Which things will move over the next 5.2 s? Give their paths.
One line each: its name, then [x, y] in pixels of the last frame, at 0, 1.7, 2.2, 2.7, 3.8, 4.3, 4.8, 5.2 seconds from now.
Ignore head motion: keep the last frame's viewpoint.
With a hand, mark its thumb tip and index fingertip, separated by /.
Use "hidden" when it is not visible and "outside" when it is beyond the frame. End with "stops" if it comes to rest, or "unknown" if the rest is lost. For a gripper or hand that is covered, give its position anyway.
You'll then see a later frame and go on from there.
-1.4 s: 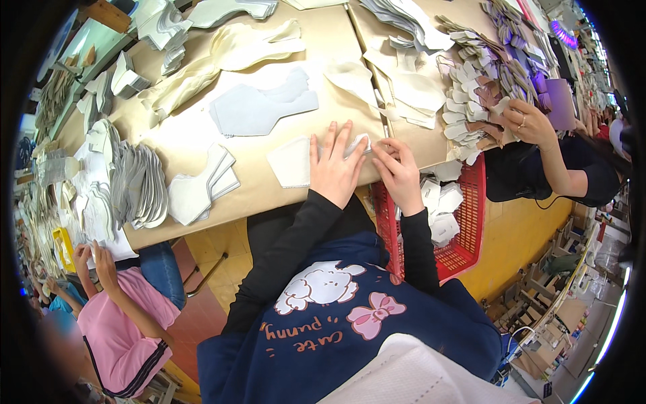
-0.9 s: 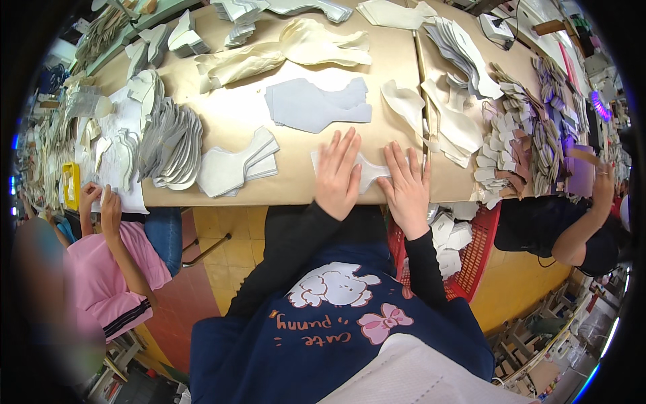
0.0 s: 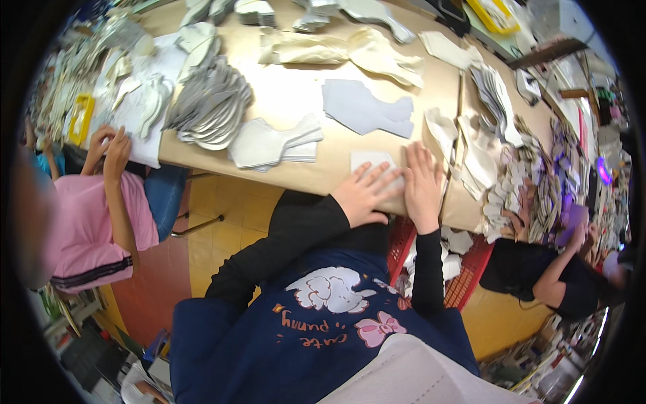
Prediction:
cream and grey layered shoe piece: [380, 168] [264, 144] stops
grey fabric shoe piece: [363, 107] [367, 179] [360, 180] stops
cream adhesive lining piece: hidden [377, 53] [373, 50] [374, 50] [344, 19] [347, 19] [231, 21] [371, 171]
left hand: [384, 219]/[402, 186] [350, 206]/[360, 169] [382, 83]/[383, 70] [373, 79]/[370, 68] [329, 17]/outside [329, 35]/[331, 14] [229, 55]/[219, 40] [357, 203]/[372, 199]
right hand: [407, 168]/[410, 145] [396, 73]/[397, 65] [394, 68]/[396, 66] [392, 70]/[393, 64] [380, 82]/[380, 79] [373, 80]/[371, 75] [396, 72]/[397, 55] [386, 158]/[366, 128]

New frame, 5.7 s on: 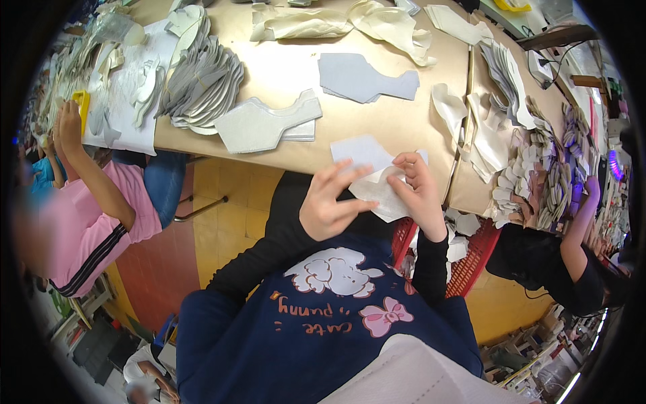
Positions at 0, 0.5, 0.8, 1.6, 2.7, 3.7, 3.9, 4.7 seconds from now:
grey fabric shoe piece: [363, 155] [362, 147] [363, 142] [360, 137] hidden hidden hidden hidden
cream adhesive lining piece: [384, 192] [376, 179] [368, 170] [361, 160] [361, 159] [360, 158] [360, 158] [370, 159]
left hand: [352, 203]/[373, 200] [343, 176]/[345, 156] [335, 168]/[339, 148] [329, 164]/[331, 149] [336, 166]/[340, 147] [338, 168]/[338, 147] stops
right hand: [389, 179]/[387, 164] [378, 186]/[373, 169] [372, 178]/[366, 159] [363, 167]/[355, 149] [363, 166]/[356, 148] [361, 165]/[355, 148] [361, 165]/[355, 149] [401, 167]/[398, 151]

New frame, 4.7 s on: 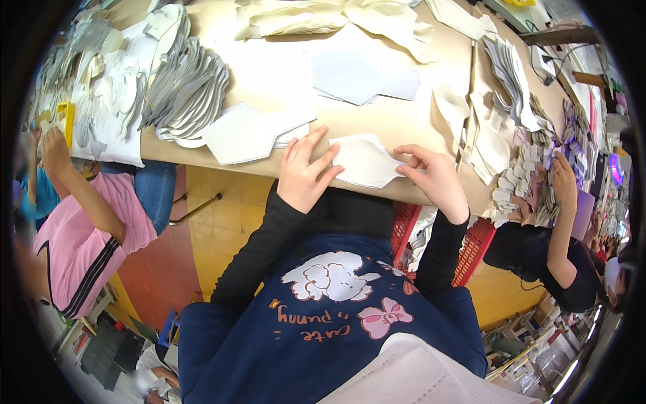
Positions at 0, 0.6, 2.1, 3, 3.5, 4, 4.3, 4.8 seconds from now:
cream adhesive lining piece: [367, 162] [368, 156] [366, 157] [261, 133] [255, 131] stops
grey fabric shoe piece: [357, 77] [357, 77] [357, 77] [357, 77] [352, 75] [381, 158] [379, 158] [364, 142]
cream adhesive lining piece: hidden hidden hidden hidden hidden hidden [381, 14] [355, 118]
left hand: [338, 169]/[335, 146] [378, 179]/[386, 152] [369, 186]/[390, 172] [279, 165]/[284, 149] [301, 165]/[309, 146] [355, 170]/[364, 146] [355, 169]/[362, 146] [358, 126]/[360, 107]
right hand: [400, 170]/[396, 153] [397, 165]/[399, 141] [405, 174]/[418, 143] [399, 127]/[402, 104] [362, 75]/[370, 56] [419, 86]/[423, 65] [400, 31]/[401, 26] [373, 153]/[371, 143]

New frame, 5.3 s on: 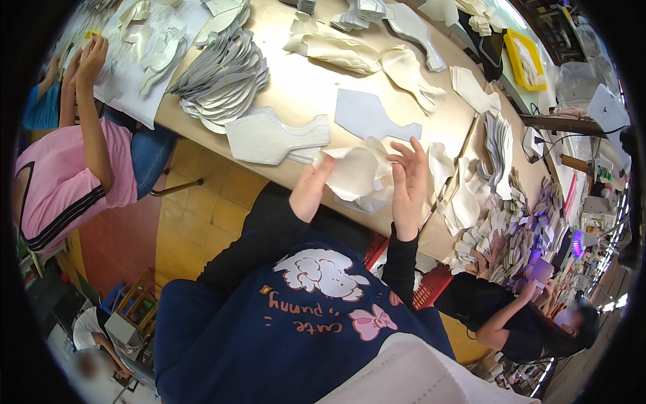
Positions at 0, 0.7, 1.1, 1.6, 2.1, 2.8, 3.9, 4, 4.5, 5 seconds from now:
grey fabric shoe piece: [369, 200] [369, 200] [369, 200] [369, 200] [369, 200] [369, 200] hidden hidden hidden [351, 169]
cream adhesive lining piece: [351, 172] [350, 188] [354, 205] [355, 199] [356, 192] stops
cream adhesive lining piece: [378, 155] [434, 102] stops
left hand: [330, 154]/[344, 150] [329, 175]/[337, 174] [345, 192]/[354, 194] [328, 194]/[327, 174] [331, 193]/[327, 177] [337, 190]/[326, 183] [334, 183]/[325, 182] [333, 181]/[325, 181] [332, 175]/[326, 175] [338, 194]/[339, 170]
right hand: [385, 167]/[400, 141] [439, 146]/[454, 128] [359, 217]/[355, 204] [359, 201]/[358, 183] [356, 192]/[354, 175] [354, 190]/[352, 174] [356, 192]/[353, 175] [356, 192]/[353, 175] [356, 192]/[354, 175] [354, 194]/[349, 179]

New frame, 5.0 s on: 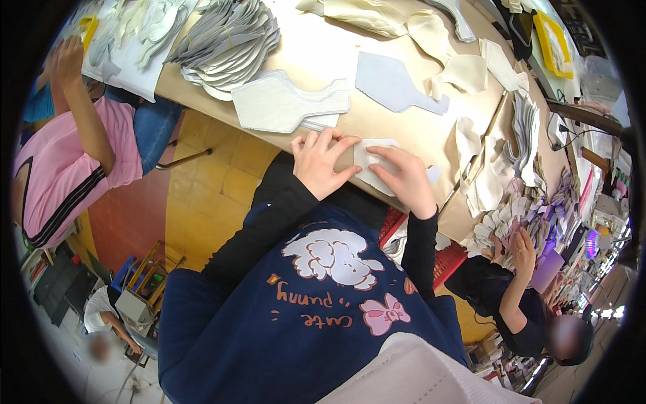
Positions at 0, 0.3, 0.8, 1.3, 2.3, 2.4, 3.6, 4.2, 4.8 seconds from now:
cream adhesive lining piece: [376, 166] [377, 179] [377, 166] [376, 166] [378, 171] [378, 171] [373, 166] [380, 167] [382, 162]
left hand: [356, 166]/[358, 140] [349, 164]/[357, 141] [341, 154]/[348, 141] [342, 153]/[349, 141] [352, 162]/[352, 143] [352, 162]/[352, 143] [354, 160]/[358, 149] [350, 161]/[358, 147] [384, 185]/[397, 160]
right hand: [374, 167]/[369, 150] [379, 174]/[371, 157] [372, 159]/[371, 145] [371, 160]/[371, 145] [372, 167]/[371, 151] [372, 167]/[371, 152] [372, 164]/[373, 149] [403, 180]/[401, 172] [408, 177]/[408, 165]

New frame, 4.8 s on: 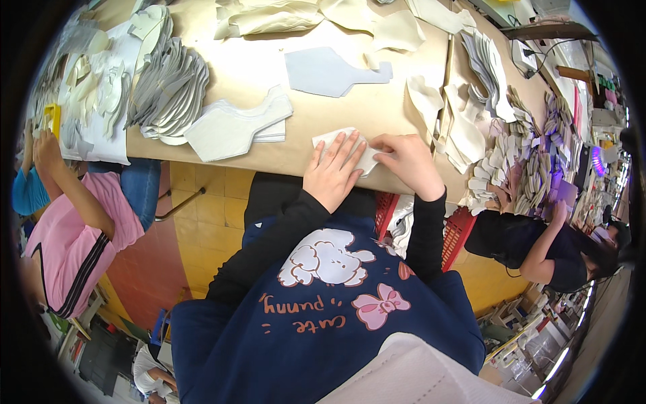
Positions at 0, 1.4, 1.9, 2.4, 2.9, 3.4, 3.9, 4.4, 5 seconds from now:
cream adhesive lining piece: [348, 149] [337, 135] [339, 134] [338, 139] [338, 140] [337, 139] [333, 140] [327, 139] [342, 144]
left hand: [358, 171]/[362, 142] [350, 161]/[342, 147] [334, 169]/[339, 150] [350, 182]/[359, 148] [347, 190]/[358, 163] [350, 169]/[370, 159] [355, 167]/[386, 156] [357, 164]/[383, 148] [340, 158]/[339, 118]
right hand: [379, 155]/[375, 144] [370, 159]/[368, 139] [366, 142]/[356, 129] [370, 158]/[372, 144] [390, 160]/[394, 149] [387, 158]/[394, 146] [399, 176]/[407, 160] [384, 177]/[393, 155] [365, 168]/[368, 143]

